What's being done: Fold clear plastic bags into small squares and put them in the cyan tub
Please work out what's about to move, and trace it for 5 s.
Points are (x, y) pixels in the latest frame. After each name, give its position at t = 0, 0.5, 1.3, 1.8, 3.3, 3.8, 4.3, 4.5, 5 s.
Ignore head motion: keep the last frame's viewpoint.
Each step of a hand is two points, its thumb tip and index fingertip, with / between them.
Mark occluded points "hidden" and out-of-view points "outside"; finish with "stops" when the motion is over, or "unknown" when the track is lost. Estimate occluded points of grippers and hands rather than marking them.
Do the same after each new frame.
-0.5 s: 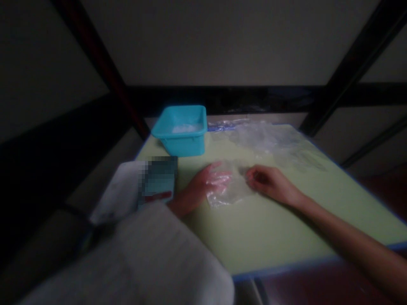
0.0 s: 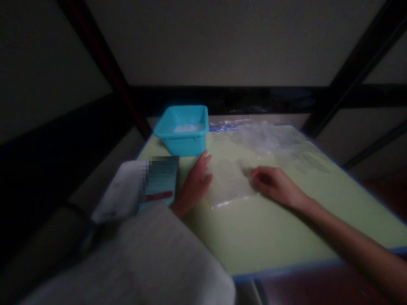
clear plastic bag: (231, 183) (230, 183) (230, 182) (231, 182) (248, 224) (245, 229) (244, 242) (247, 229) (247, 227)
left hand: (214, 174)/(208, 153) (201, 173)/(202, 157) (206, 173)/(202, 155) (206, 175)/(204, 160) (213, 257)/(222, 265) (221, 269)/(227, 278) unknown
right hand: (254, 184)/(252, 183) (254, 182)/(252, 181) (256, 184)/(251, 181) (251, 175)/(251, 171) (288, 238)/(283, 236) (286, 243)/(274, 244) (228, 219)/(228, 224) (216, 183)/(217, 190) (236, 187)/(222, 182)

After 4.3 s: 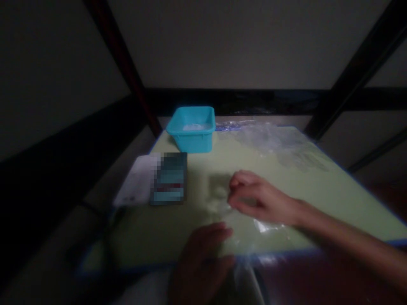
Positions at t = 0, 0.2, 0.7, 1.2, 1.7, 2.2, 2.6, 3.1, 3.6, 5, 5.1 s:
clear plastic bag: (245, 225) (248, 215) (248, 214) (247, 211) (246, 207) stops
right hand: (231, 205)/(231, 210) (221, 175)/(222, 182) (239, 180)/(226, 176) (239, 168)/(229, 162) (244, 163)/(236, 157) (239, 163)/(230, 154) (236, 165)/(229, 153) (238, 172)/(232, 159) (231, 192)/(223, 168) (289, 240)/(268, 223) (298, 242)/(276, 227)

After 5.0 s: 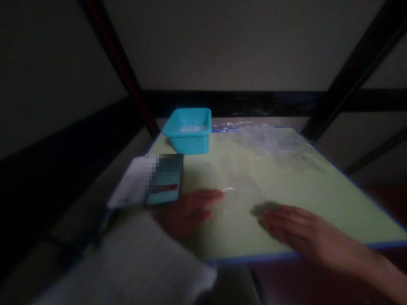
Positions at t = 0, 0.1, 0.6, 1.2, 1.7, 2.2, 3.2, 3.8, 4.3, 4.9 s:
clear plastic bag: (240, 208) (241, 209) (241, 210) (239, 201) (240, 192) (234, 178) (243, 188) (244, 207) stops
left hand: (210, 211)/(226, 200) (211, 213)/(225, 203) (214, 217)/(227, 208) (210, 235)/(222, 208) (216, 204)/(216, 207) (216, 172)/(216, 176) (229, 194)/(226, 197) (227, 254)/(228, 262) (223, 255)/(234, 221) (223, 245)/(230, 239)
right hand: (284, 242)/(262, 225) (293, 245)/(270, 229) (301, 261)/(282, 251) (279, 216)/(268, 216) (274, 190)/(270, 195) (258, 162)/(256, 168) (272, 188)/(269, 193) (281, 242)/(275, 248) (294, 240)/(274, 233) (291, 241)/(273, 232)

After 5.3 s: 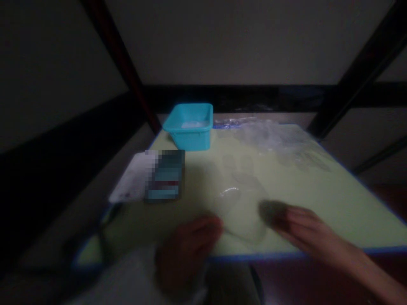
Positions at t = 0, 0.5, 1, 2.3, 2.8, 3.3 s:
clear plastic bag: (244, 204) (244, 204) (244, 204) (245, 201) (248, 197) (241, 174)
left hand: (215, 235)/(225, 235) (215, 247)/(229, 237) (222, 237)/(231, 230) (234, 241)/(245, 209) (231, 214)/(247, 207) (223, 176)/(238, 183)
right hand: (285, 233)/(273, 231) (283, 233)/(280, 240) (279, 226)/(263, 222) (268, 224)/(252, 208) (271, 211)/(251, 198) (259, 167)/(258, 185)

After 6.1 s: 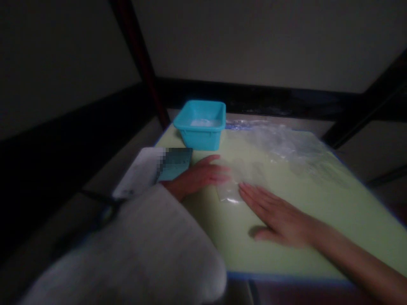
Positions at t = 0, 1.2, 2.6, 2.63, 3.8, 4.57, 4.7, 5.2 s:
clear plastic bag: (238, 180) (245, 181) (254, 187) (256, 187) (252, 193) (248, 194) (248, 194) (253, 195)
left hand: (216, 171)/(221, 158) (234, 200)/(237, 176) (245, 248)/(261, 213) (246, 247)/(261, 211) (245, 217)/(245, 185) (244, 217)/(244, 185) (244, 217)/(244, 186) (247, 223)/(251, 189)
right hand: (253, 239)/(241, 195) (261, 200)/(255, 171) (272, 184)/(265, 162) (271, 184)/(264, 162) (261, 194)/(249, 175) (264, 213)/(250, 198) (264, 214)/(250, 199) (262, 205)/(250, 184)

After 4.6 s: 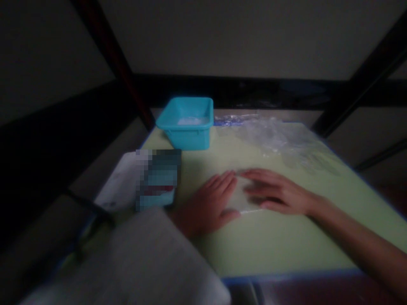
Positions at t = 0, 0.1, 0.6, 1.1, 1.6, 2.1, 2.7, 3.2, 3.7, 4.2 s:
left hand: (240, 216)/(238, 183) (240, 216)/(238, 184) (243, 222)/(245, 187) (244, 229)/(247, 193) (244, 207)/(237, 177) (241, 205)/(239, 179) (241, 204)/(236, 176) (235, 200)/(228, 173) (240, 209)/(248, 188) (240, 211)/(247, 191)
right hand: (260, 210)/(245, 196) (260, 212)/(245, 197) (258, 202)/(244, 181) (259, 204)/(250, 168) (242, 212)/(236, 174) (245, 205)/(242, 169) (259, 183)/(258, 158) (257, 199)/(249, 169) (261, 199)/(243, 182) (263, 205)/(250, 197)

